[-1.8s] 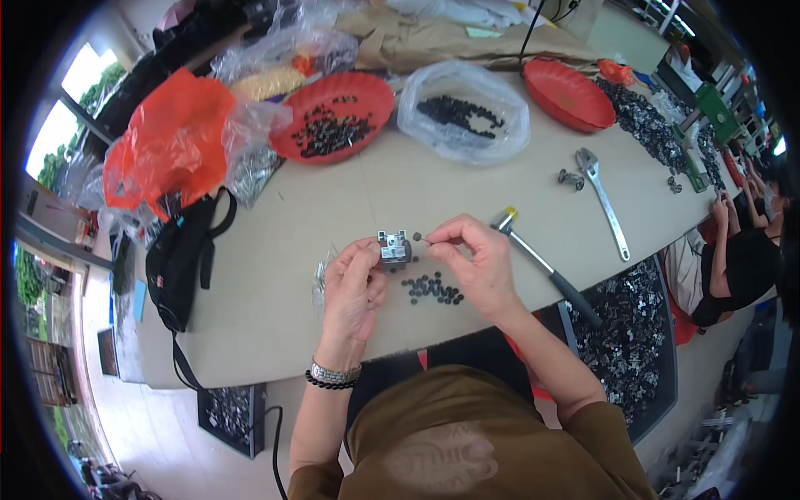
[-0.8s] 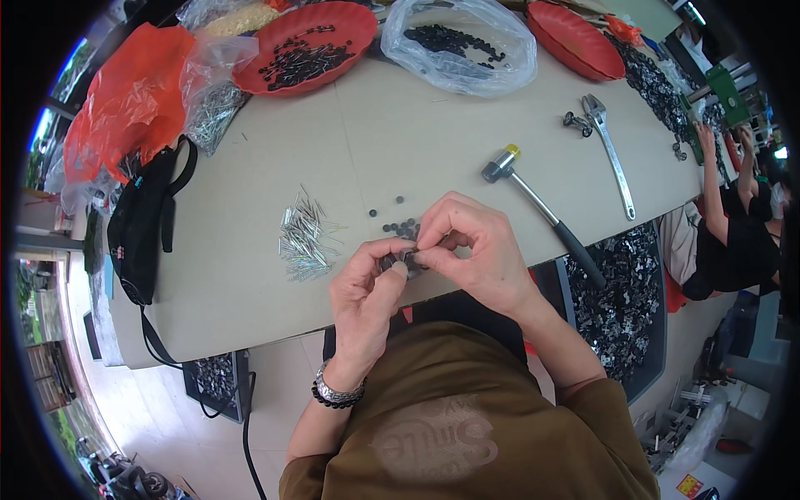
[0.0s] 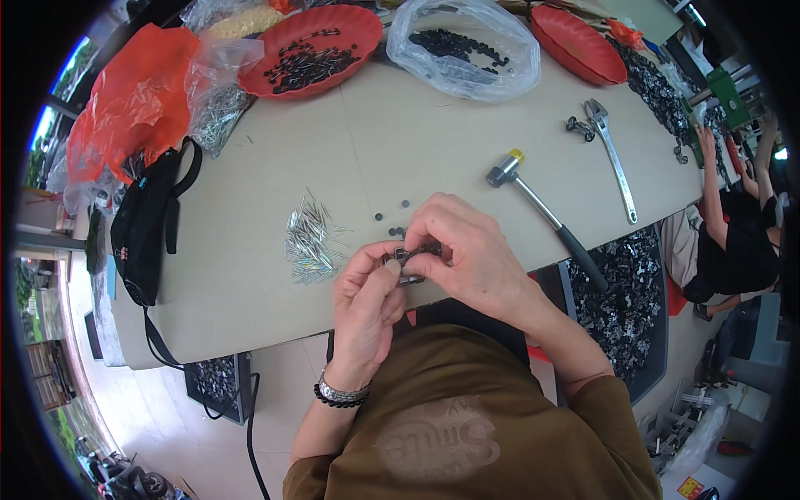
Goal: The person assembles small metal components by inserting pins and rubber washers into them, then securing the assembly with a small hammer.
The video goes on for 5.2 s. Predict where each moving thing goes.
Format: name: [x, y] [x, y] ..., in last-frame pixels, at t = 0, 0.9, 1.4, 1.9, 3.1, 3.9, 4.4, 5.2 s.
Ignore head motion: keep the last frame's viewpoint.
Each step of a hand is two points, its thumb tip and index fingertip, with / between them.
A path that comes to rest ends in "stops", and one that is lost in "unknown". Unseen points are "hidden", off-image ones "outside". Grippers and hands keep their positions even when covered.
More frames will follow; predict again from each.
small metal toy car chassis: [414, 261] [359, 196] [357, 164] stops
axle pin with black wheel attached: [406, 254] [333, 72] hidden hidden hidden hidden hidden hidden
thin metal pin: hidden hidden hidden hidden hidden [324, 229] [372, 267] [390, 277]
left hand: [390, 264]/[399, 245] [357, 191]/[349, 187] [298, 207]/[348, 194] [341, 236]/[383, 221] [330, 219]/[327, 204] [314, 213]/[315, 215] [352, 251]/[359, 250] [380, 277]/[374, 274]
right hand: [413, 260]/[416, 244] [330, 71]/[348, 63] [408, 212]/[413, 201] [413, 262]/[409, 250] [478, 222]/[474, 215] [425, 276]/[425, 269] [426, 280]/[425, 282] [433, 292]/[431, 286]

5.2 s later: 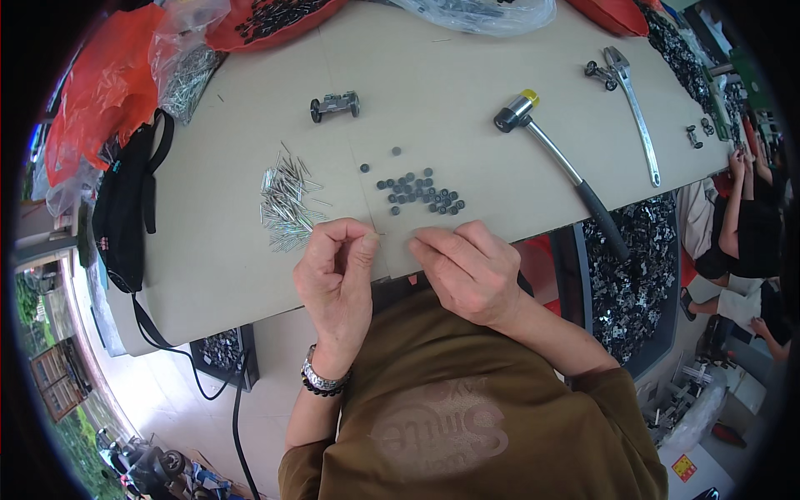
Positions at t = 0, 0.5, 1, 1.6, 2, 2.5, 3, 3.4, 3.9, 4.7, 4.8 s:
thin metal pin: [380, 235] [378, 239] [391, 239] [398, 235] [401, 234] hidden hidden hidden [398, 235] stops
left hand: [368, 235]/[361, 232] [363, 239]/[356, 238] [377, 236]/[371, 235] [392, 232]/[385, 233] [395, 230]/[388, 235] [389, 241]/[403, 234] [377, 239]/[381, 238] [379, 243]/[379, 236] [384, 236]/[384, 237] stops
right hand: [431, 251]/[429, 245] [421, 235]/[412, 229] [437, 241]/[428, 228] [539, 176]/[534, 166] [539, 176]/[533, 166] [427, 203]/[420, 190] [404, 203]/[397, 199] [406, 210]/[410, 211] [427, 224]/[425, 221] [414, 234]/[410, 225] [415, 234]/[412, 227]

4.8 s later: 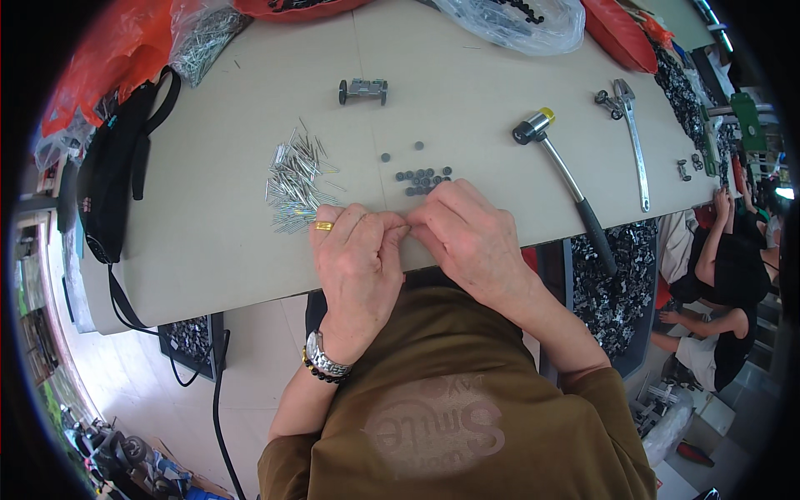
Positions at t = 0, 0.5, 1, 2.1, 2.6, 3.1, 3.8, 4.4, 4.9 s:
small hammer with yellow tip: [571, 185] [571, 185] [571, 185] [571, 185] [526, 214] [514, 224] [508, 231] [567, 180] [579, 174]
thin metal pin: [409, 225] [407, 222] [407, 222] [409, 208] [406, 201] hidden hidden [385, 184] [406, 182]
small black wheel: [412, 225] hidden hidden [412, 206] [410, 198] hidden hidden [381, 181] [394, 169]
left hand: [392, 227]/[397, 227] [395, 232]/[402, 226] [397, 233]/[403, 227] [400, 217]/[405, 206] [397, 209]/[399, 200] [397, 207]/[400, 200] [397, 204]/[394, 203] [387, 189]/[385, 190] [402, 177]/[405, 175]
right hand: [421, 230]/[422, 223] [419, 232]/[419, 219] [423, 230]/[419, 218] [522, 172]/[536, 133] [509, 205]/[495, 158] [487, 220]/[456, 166] [474, 227]/[447, 177] [539, 152]/[541, 122] [429, 205]/[444, 181]

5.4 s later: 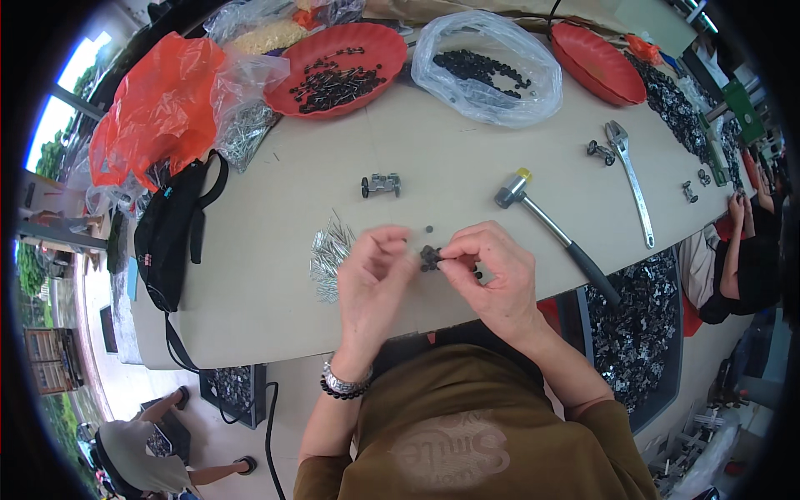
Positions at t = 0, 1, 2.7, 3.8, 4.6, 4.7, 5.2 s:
small metal toy car chassis: [381, 185] [411, 250] [422, 284] [412, 290] [381, 209] [380, 204] [382, 201]
thin metal pin: [440, 257] [431, 245] [429, 274] [426, 278] [373, 82] hidden hidden
small black wheel: [436, 255] [431, 237] [432, 273] hidden [372, 81] hidden hidden
left hand: [411, 248]/[406, 238] [425, 249]/[415, 244] [426, 285]/[428, 271] [428, 291]/[426, 275] [383, 214]/[373, 194] [380, 210]/[364, 187] [363, 269]/[361, 266]
right hand: [445, 263]/[450, 252] [447, 252]/[445, 242] [438, 279]/[433, 269] [437, 274]/[441, 267] [377, 88]/[386, 76] [397, 119]/[406, 107] [545, 221]/[549, 204]

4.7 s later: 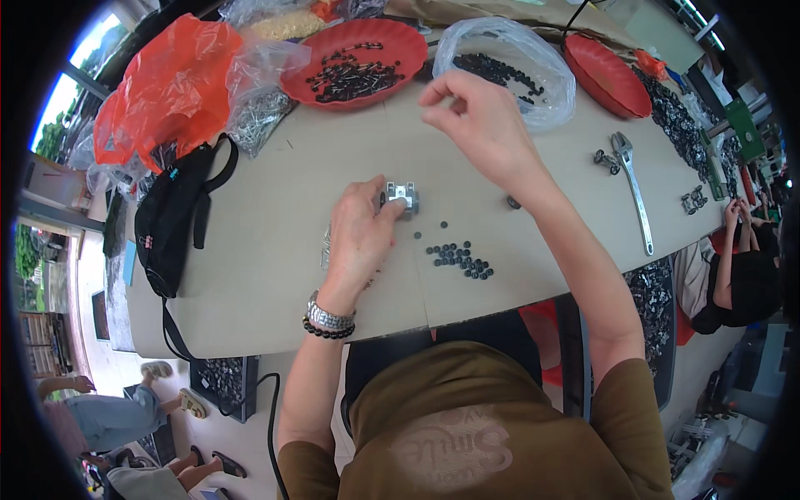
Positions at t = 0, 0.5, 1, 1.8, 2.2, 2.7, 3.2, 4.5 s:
small black wheel: [418, 235] [418, 235] [418, 235] [435, 247] [444, 254] hidden hidden hidden
thin metal pin: hidden hidden hidden hidden [379, 267] [412, 255] [427, 262] [434, 262]
left hand: [397, 203]/[380, 181] [376, 261]/[375, 258] [365, 259]/[367, 259] [373, 267]/[370, 263] [367, 260]/[364, 259] [403, 253]/[405, 250] [421, 261]/[418, 256] [416, 265]/[423, 256]
right hand: [425, 115]/[434, 104] [554, 225]/[559, 208] [483, 247]/[482, 237] [425, 253]/[425, 251] [457, 262]/[454, 254] [516, 246]/[511, 238] [526, 246]/[522, 238] [449, 271]/[450, 263]

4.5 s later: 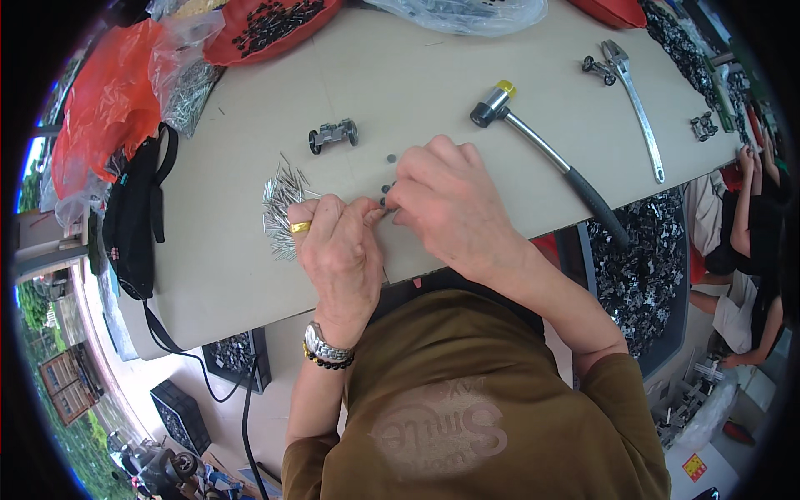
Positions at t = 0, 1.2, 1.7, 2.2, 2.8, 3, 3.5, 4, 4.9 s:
thin metal pin: [386, 210] hidden [380, 228] [383, 228] [387, 228] [390, 227] [392, 227] [383, 230] [383, 230]
left hand: [367, 216]/[370, 205] [349, 237]/[352, 234] [371, 229]/[372, 231] [379, 232]/[378, 232] [380, 234]/[379, 231] [383, 233]/[382, 228] [379, 234]/[379, 231] [375, 238]/[375, 233] [376, 234]/[373, 235]
right hand: [406, 217]/[404, 208] [408, 258]/[412, 247] [392, 236]/[390, 225] [395, 232]/[388, 224] [397, 234]/[393, 226] [403, 230]/[398, 222] [398, 225]/[398, 220] [389, 231]/[385, 223] [390, 228]/[386, 220]

